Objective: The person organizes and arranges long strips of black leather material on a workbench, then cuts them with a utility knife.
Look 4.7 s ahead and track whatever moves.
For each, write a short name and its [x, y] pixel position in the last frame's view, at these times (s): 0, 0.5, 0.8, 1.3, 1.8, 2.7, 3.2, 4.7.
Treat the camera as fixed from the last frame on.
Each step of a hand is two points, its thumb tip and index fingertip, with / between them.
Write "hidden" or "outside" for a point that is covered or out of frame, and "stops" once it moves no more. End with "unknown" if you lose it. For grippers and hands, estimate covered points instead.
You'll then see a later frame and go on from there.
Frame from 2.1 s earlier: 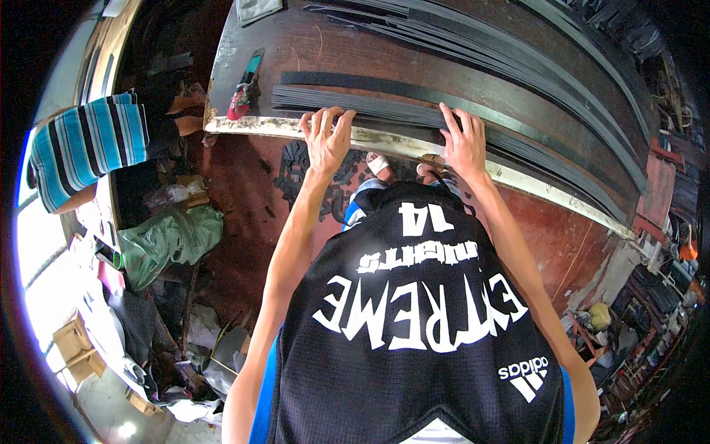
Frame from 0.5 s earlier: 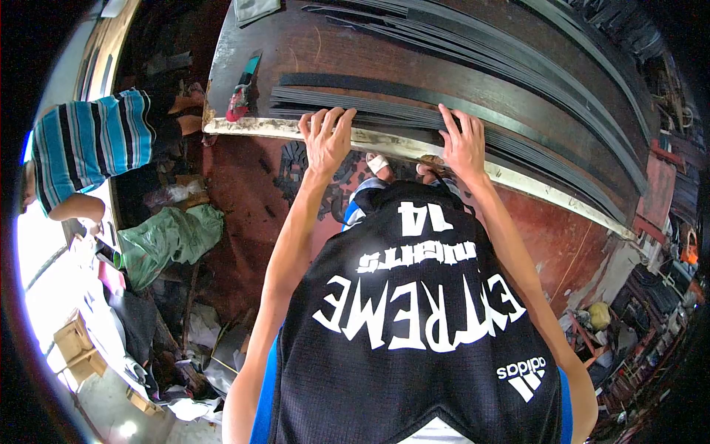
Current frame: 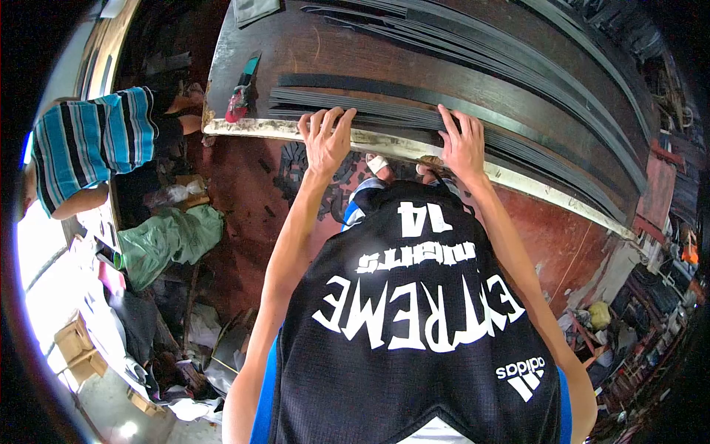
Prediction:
bundle of black leather strips: [416, 117] [416, 118] [416, 118] [416, 118] [416, 117] [416, 118] [415, 118] [460, 130]
left hand: [348, 121]/[352, 109] [347, 121]/[352, 108] [346, 121]/[352, 108] [348, 121]/[353, 106] [348, 120]/[353, 106] [348, 121]/[353, 105] [348, 121]/[353, 106] [383, 124]/[385, 99]

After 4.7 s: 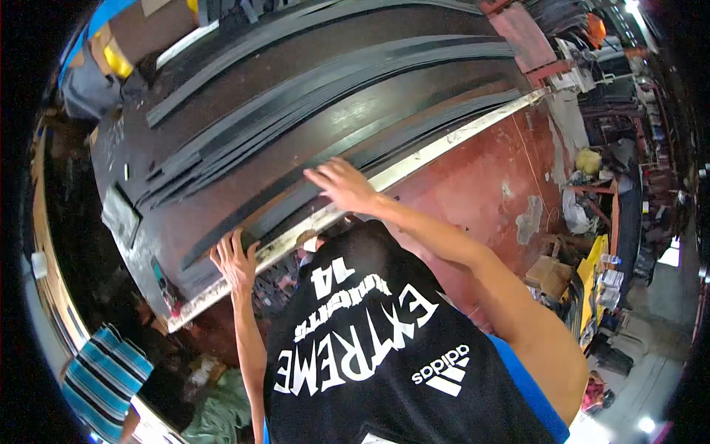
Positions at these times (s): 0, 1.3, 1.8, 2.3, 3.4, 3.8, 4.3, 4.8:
bundle of black leather strips: [302, 195] [363, 25] [365, 34] [350, 29] [274, 46] [297, 53] stops
single black leather strip: hidden hidden hidden hidden hidden [292, 95] [321, 84] [364, 96]
left hand: [254, 243]/[237, 229] [216, 104]/[201, 95] [224, 103]/[209, 97] [223, 100]/[208, 94] [197, 129]/[179, 114] [190, 176]/[186, 173] [240, 133]/[235, 117] [205, 203]/[201, 189]
right hand: [321, 196]/[307, 171] [452, 27]/[445, 15] [447, 29]/[441, 18] [441, 19]/[434, 7] [394, 19]/[386, 0] [391, 59]/[385, 49] [402, 61]/[398, 50] [447, 39]/[453, 45]

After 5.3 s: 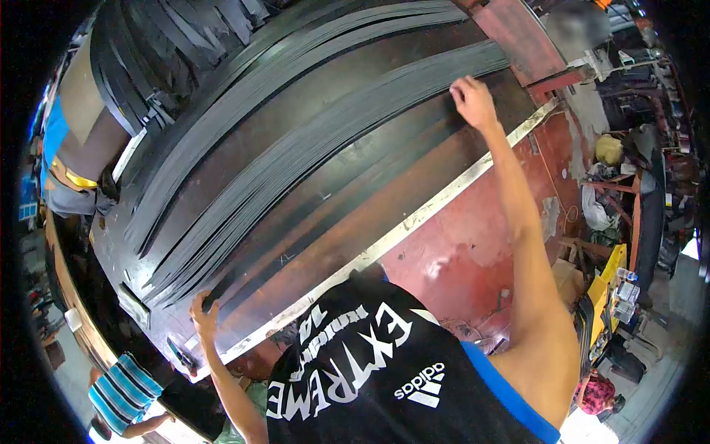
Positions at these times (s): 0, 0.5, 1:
single black leather strip: [327, 196] [310, 216] [310, 234]
left hand: [215, 304]/[209, 295] [216, 301]/[207, 290] [215, 332]/[210, 327]
right hand: [453, 90]/[456, 89] [449, 141]/[435, 127] [459, 131]/[459, 122]

